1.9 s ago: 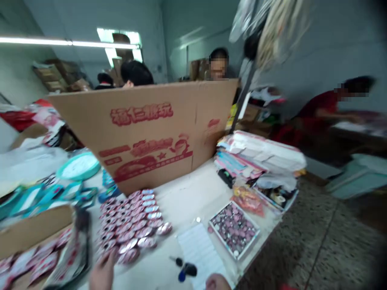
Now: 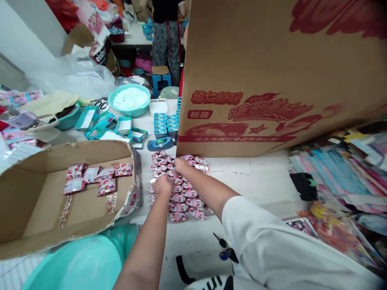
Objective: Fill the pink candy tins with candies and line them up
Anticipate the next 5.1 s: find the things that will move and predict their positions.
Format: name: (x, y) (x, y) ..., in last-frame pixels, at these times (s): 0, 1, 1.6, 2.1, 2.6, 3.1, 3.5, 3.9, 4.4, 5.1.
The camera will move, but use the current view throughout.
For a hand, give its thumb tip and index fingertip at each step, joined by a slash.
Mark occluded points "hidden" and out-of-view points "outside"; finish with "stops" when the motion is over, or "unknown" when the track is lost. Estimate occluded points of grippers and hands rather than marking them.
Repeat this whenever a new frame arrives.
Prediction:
small pink and silver disc: hidden hidden hidden hidden (251, 261) (216, 263) (186, 185) (172, 162) hidden hidden
left hand: (174, 179)/(169, 182) (187, 235)/(180, 225) unknown
right hand: (175, 176)/(174, 168) (284, 240)/(280, 229) (253, 217)/(248, 213) (268, 244)/(256, 235) (248, 258)/(241, 259) (224, 272)/(218, 278) (245, 198)/(242, 196) (242, 190)/(240, 188) stops

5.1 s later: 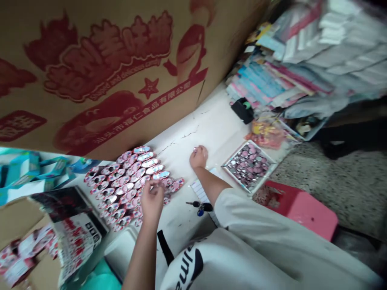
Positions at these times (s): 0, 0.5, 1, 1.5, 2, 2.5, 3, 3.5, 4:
small pink and silver disc: hidden (222, 167) (212, 204) (194, 230) (196, 231) (178, 237) (106, 189) hidden hidden
left hand: (162, 185)/(158, 184) (201, 185)/(196, 180) (223, 208)/(216, 203) (199, 231)/(192, 221) (201, 229)/(197, 228) (183, 235)/(178, 228) (111, 187)/(112, 184) (118, 174)/(114, 177) (119, 173)/(116, 175)
right hand: (195, 154)/(194, 151) (222, 166)/(221, 168) (210, 211)/(209, 203) (231, 164)/(227, 159) (232, 170)/(231, 168) (231, 170)/(229, 168) (202, 178)/(201, 177) (187, 154)/(188, 153) (186, 154)/(188, 153)

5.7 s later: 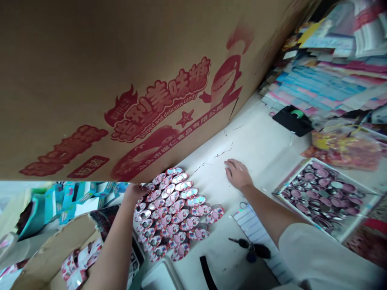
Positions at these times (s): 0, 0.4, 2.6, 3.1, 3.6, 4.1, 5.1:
small pink and silver disc: hidden hidden hidden hidden (283, 257) outside hidden

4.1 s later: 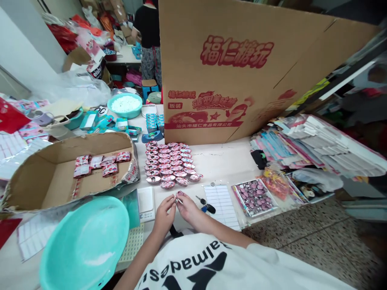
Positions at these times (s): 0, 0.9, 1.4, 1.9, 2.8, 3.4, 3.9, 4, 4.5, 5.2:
left hand: (174, 204)/(177, 198) (154, 179)/(150, 182) unknown
right hand: (176, 194)/(179, 194) (184, 189)/(188, 187) (184, 190)/(187, 189) (185, 194)/(187, 193) (177, 180)/(181, 183) (181, 187)/(184, 189) (184, 191)/(187, 191) (186, 191)/(190, 192) (185, 193)/(188, 194) (185, 195)/(189, 196)

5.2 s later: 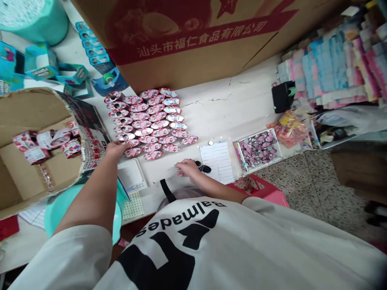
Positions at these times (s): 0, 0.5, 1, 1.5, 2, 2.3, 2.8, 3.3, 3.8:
pink oval candy tin: (189, 140) (189, 140) (190, 141) (182, 143) stops
left hand: (134, 143)/(126, 143) (136, 149)/(133, 145) (134, 149)/(129, 143) (170, 154)/(167, 137) (156, 143)/(147, 131) (114, 109)/(107, 99) (119, 100)/(121, 101) (115, 107)/(116, 101) (125, 104)/(127, 97)
right hand: (175, 166)/(180, 166) (182, 162)/(188, 163) (198, 142)/(201, 145) (183, 143)/(187, 147) (197, 139)/(198, 144) (208, 122)/(207, 126) (204, 112)/(205, 113) stops

